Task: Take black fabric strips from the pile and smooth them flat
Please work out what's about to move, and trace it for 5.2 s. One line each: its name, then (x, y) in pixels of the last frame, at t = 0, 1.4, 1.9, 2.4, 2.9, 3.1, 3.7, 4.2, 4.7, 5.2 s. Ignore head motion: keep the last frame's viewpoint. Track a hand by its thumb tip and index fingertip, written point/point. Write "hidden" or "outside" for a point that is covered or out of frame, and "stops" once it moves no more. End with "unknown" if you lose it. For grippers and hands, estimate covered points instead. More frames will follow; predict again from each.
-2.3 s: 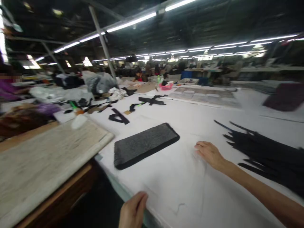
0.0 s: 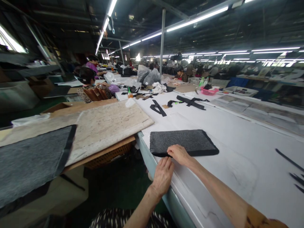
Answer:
black fabric strip: (188, 153) (189, 153) (187, 149) (217, 146) (255, 154) (275, 159) (220, 167) (216, 171) (200, 183) (200, 176)
left hand: (171, 166)/(173, 165) (164, 163)/(169, 159) (162, 165)/(169, 156) (163, 163)/(170, 155) (164, 163)/(170, 155) (162, 165)/(170, 156) (204, 171)/(199, 161) (204, 172)/(199, 163) (185, 177)/(188, 167) (181, 175)/(184, 167)
right hand: (170, 151)/(168, 155) (172, 155)/(170, 156) (180, 141)/(179, 145) (238, 135)/(240, 139) unknown

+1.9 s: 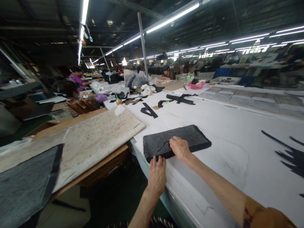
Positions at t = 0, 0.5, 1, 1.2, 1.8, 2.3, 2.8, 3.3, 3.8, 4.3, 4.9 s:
black fabric strip: (181, 148) (209, 139) (243, 141) (261, 142) (212, 161) (209, 165) (196, 181) (195, 173) (198, 166) (199, 165) (202, 166)
left hand: (158, 169)/(164, 159) (159, 167)/(165, 158) (160, 168)/(166, 158) (158, 170)/(166, 159) (196, 168)/(191, 159) (197, 170)/(193, 161) (180, 178)/(182, 167) (175, 177)/(178, 168) (172, 174)/(176, 167) (170, 175)/(173, 165) (171, 176)/(174, 168)
right hand: (172, 142)/(172, 145) (225, 125)/(228, 129) unknown

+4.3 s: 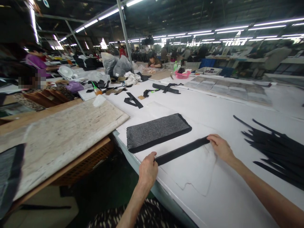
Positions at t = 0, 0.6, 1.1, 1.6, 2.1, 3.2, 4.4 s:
left hand: (153, 163)/(157, 153) (153, 164)/(157, 156) (151, 165)/(156, 157) (149, 163)/(154, 163) (151, 166)/(154, 168) (151, 168)/(155, 169) (156, 171)/(160, 165)
right hand: (211, 140)/(205, 140) (163, 159)/(159, 160) (162, 160)/(161, 163) (162, 161)/(161, 164) (161, 163)/(161, 165) (164, 164)/(162, 166) (163, 165)/(163, 166)

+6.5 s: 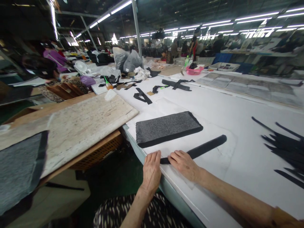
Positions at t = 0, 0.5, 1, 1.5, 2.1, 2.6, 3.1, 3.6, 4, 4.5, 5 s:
left hand: (155, 160)/(161, 152) (152, 162)/(158, 150) (155, 161)/(161, 152) (157, 162)/(163, 153) (156, 160)/(162, 153) (157, 159)/(162, 151) (159, 158)/(162, 152) (159, 161)/(161, 154) (162, 161)/(169, 151) (171, 161)/(172, 154) (174, 161)/(178, 150)
right hand: (172, 160)/(170, 160) (168, 153)/(166, 154) (165, 154)/(165, 155) (164, 154)/(165, 156) (172, 151)/(172, 154) (174, 150)/(175, 153) (177, 152)/(176, 154) (180, 152)/(178, 154) (187, 151)/(185, 153) (190, 151)/(187, 152) (192, 151)/(189, 152)

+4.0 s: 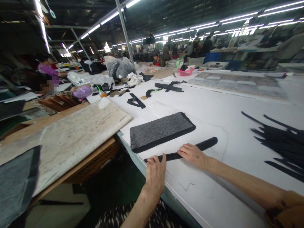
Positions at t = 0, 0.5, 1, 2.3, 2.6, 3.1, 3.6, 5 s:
black fabric strip: (182, 153) (182, 154) (182, 154) (171, 160) (166, 159) (165, 163) (167, 163) (175, 160)
left hand: (157, 166)/(163, 154) (166, 164)/(167, 157) (169, 164)/(172, 152) (154, 178)/(159, 165) (152, 177)/(156, 163) (157, 178)/(161, 165) (156, 174)/(160, 161) (174, 168)/(175, 162)
right hand: (181, 152)/(179, 154) (184, 152)/(182, 154) (186, 152)/(183, 153) (179, 156)/(177, 159) (171, 157)/(170, 160) (172, 159)/(171, 162) (175, 159)/(172, 159) (194, 154)/(191, 155)

